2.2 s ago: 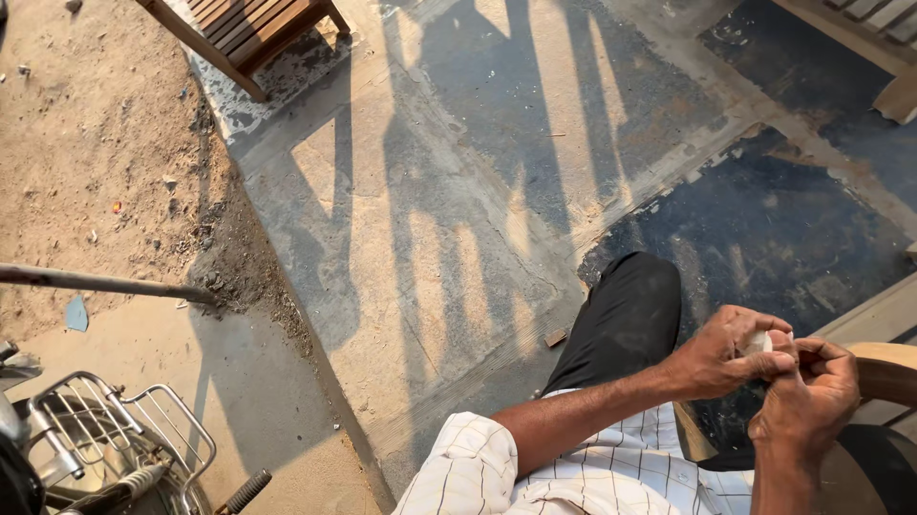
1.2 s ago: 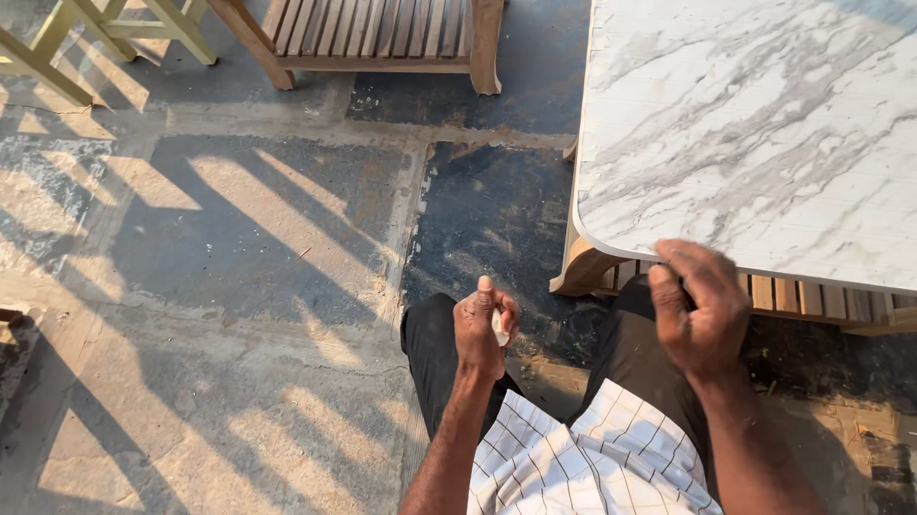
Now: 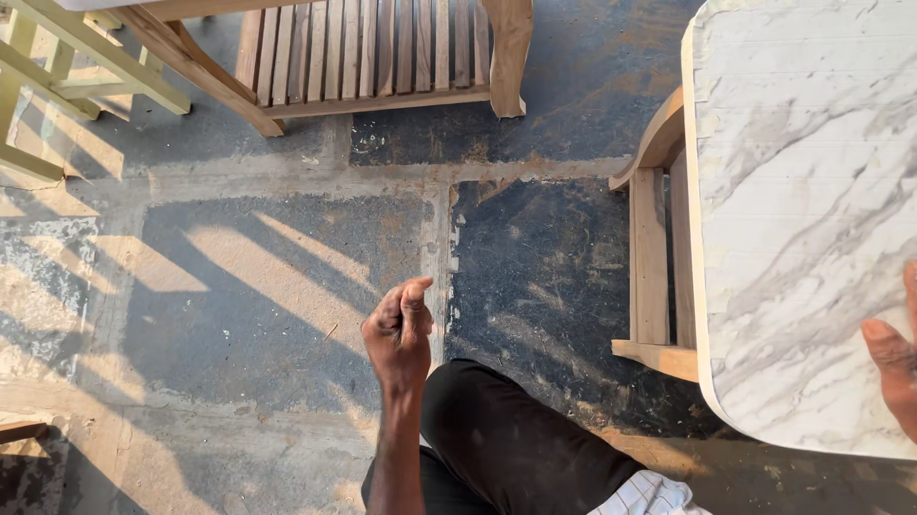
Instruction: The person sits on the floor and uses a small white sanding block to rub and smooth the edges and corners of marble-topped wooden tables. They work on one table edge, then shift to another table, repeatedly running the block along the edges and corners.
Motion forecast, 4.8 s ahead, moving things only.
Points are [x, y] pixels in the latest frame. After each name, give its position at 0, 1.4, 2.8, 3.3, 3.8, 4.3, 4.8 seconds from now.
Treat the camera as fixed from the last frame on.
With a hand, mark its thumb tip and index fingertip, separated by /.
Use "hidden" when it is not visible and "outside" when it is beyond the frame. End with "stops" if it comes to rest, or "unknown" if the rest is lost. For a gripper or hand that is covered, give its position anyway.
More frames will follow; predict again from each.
crumpled white masking tape wad: hidden hidden hidden hidden hidden [548, 275] [539, 325]
marble-topped wooden table: [810, 229] [829, 247] [790, 277] [784, 261] [729, 270] stops
strip of white masking tape: hidden hidden hidden hidden hidden [625, 416] [542, 338]
left hand: [416, 288]/[427, 282] [631, 114]/[648, 125] [614, 187]/[620, 186] [641, 200]/[646, 225] [622, 208]/[629, 233] [581, 230]/[599, 255] [557, 314]/[577, 317]
right hand: [851, 327]/[887, 281] [555, 368]/[617, 394] [696, 510]/[723, 492] [710, 511]/[724, 503] outside [603, 407]/[613, 407] [543, 340]/[548, 353]

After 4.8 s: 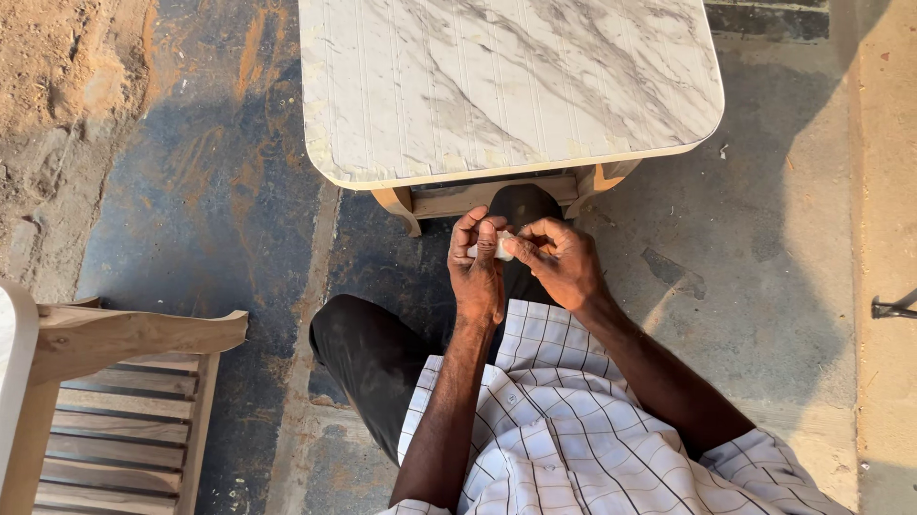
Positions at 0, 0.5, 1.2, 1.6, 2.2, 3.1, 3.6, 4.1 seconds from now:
crumpled white masking tape wad: [496, 246] [502, 262] [473, 279] [489, 271] [488, 277] [484, 248] [482, 248] [478, 267]
strip of white masking tape: hidden hidden [621, 135] [622, 145] [624, 159] [500, 253] hidden hidden
left hand: [488, 228]/[491, 213] [480, 231]/[499, 228] [459, 239]/[483, 235] [481, 261]/[488, 226] [481, 259]/[497, 243] [476, 250]/[485, 228] [466, 248]/[471, 233] [460, 239]/[483, 247]
right hand: [511, 243]/[520, 241] [608, 145]/[603, 135] [617, 146]/[612, 141] [624, 143]/[617, 135] [659, 178]/[645, 173] [501, 251]/[504, 259] [492, 255]/[495, 236] [490, 267]/[484, 251]

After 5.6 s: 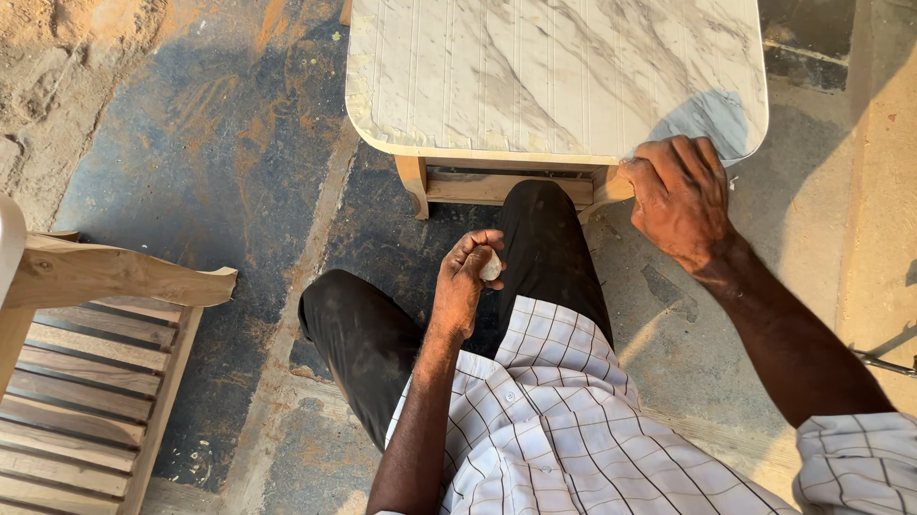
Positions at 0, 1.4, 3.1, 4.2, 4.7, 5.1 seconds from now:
crumpled white masking tape wad: [490, 266] [503, 267] hidden hidden [464, 280] [485, 275]
left hand: [486, 249]/[502, 239] [491, 231]/[507, 258] unknown
right hand: [639, 169]/[630, 166] [626, 160]/[611, 164] unknown

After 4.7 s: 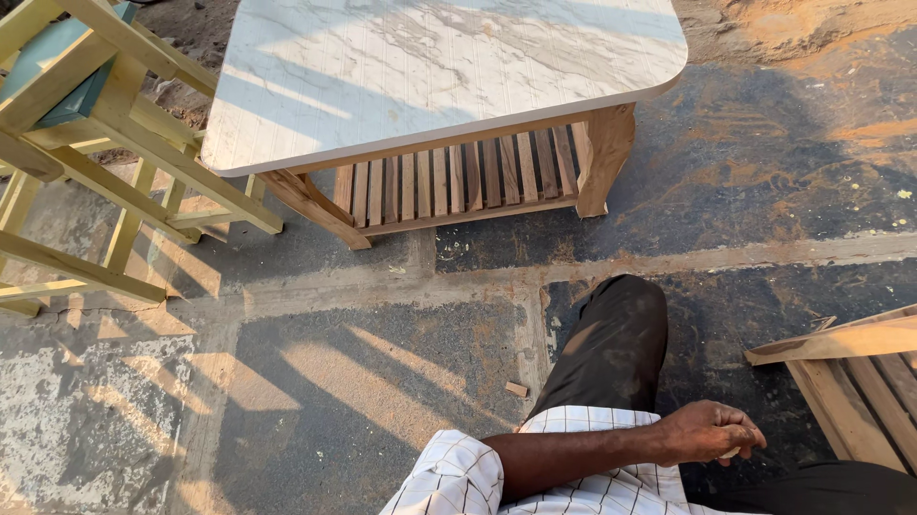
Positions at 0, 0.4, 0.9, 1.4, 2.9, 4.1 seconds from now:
crumpled white masking tape wad: [731, 452] [764, 479] outside hidden [730, 506] [758, 475]
strip of white masking tape: hidden hidden hidden hidden outside [761, 482]
left hand: [766, 433]/[771, 450] [775, 439]/[774, 462] [846, 505]/[864, 508] [843, 496]/[828, 505] [757, 490]/[774, 505] [761, 439]/[777, 445]

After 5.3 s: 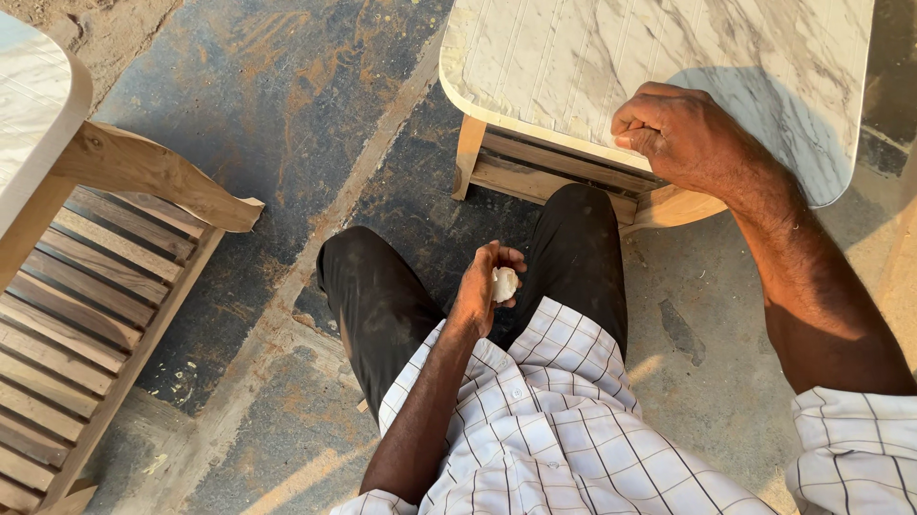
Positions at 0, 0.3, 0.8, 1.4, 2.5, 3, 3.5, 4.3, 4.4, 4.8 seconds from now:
crumpled white masking tape wad: [504, 283] [487, 281] [480, 258] [472, 250] [493, 238] [480, 261] [501, 284] [498, 276] stops
left hand: [487, 245]/[517, 260] [468, 236]/[493, 267] [499, 253]/[485, 244] [487, 247]/[479, 235] [470, 234]/[480, 211] [473, 229]/[483, 214] [496, 235]/[514, 244] [490, 262]/[509, 254] [493, 265]/[510, 257] [489, 258]/[502, 253]
right hand: [621, 141]/[624, 133] [625, 139]/[627, 136] [635, 150]/[629, 148] [547, 203]/[551, 194] [505, 240]/[510, 215] [503, 230]/[507, 204] [586, 128]/[590, 124] [597, 136]/[593, 120] [590, 144]/[594, 112] [573, 167]/[577, 166]

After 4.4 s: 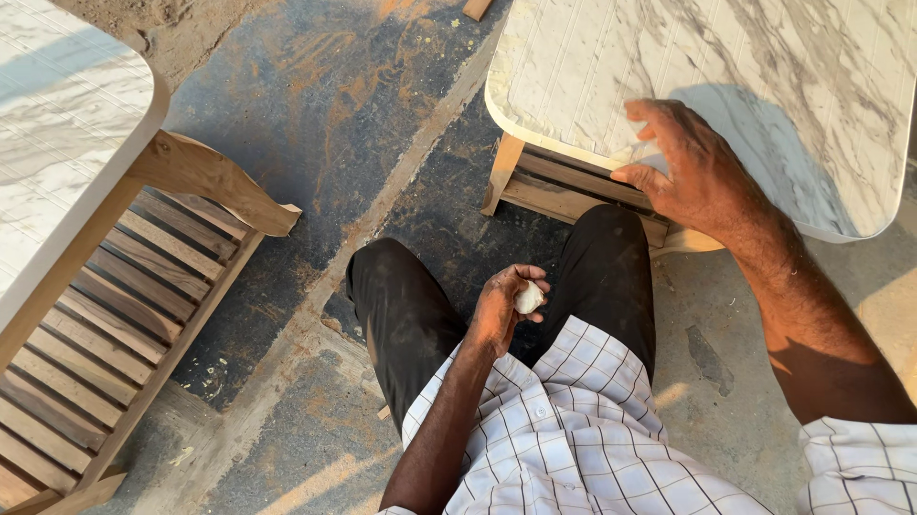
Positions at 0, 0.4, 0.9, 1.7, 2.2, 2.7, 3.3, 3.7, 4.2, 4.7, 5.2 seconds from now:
crumpled white masking tape wad: [529, 298] [525, 292] [489, 266] [498, 294] [519, 305] [511, 303] [513, 299] [478, 256] [503, 270] [469, 276] hidden
strip of white masking tape: hidden [618, 170] [504, 228] hidden hidden hidden hidden hidden hidden hidden hidden
strip of white masking tape: hidden hidden hidden hidden hidden [621, 136] [558, 158] [484, 258] hidden hidden hidden
left hand: [523, 282]/[540, 276] [519, 275]/[532, 271] [457, 255]/[488, 244] [494, 251]/[513, 262] [517, 255]/[533, 273] [512, 259]/[526, 274] [502, 265]/[519, 272] [458, 246]/[459, 229] [482, 244]/[491, 233] [459, 233]/[480, 249] [488, 152]/[486, 134]
right hand: [628, 169]/[634, 139] [610, 190]/[614, 189] [542, 240]/[527, 237] [603, 158]/[600, 133] [593, 136]/[596, 131] [597, 143]/[600, 125] [542, 204]/[547, 179] [507, 254]/[506, 257] [496, 279]/[502, 238] [578, 165]/[573, 148] [533, 109]/[527, 94]

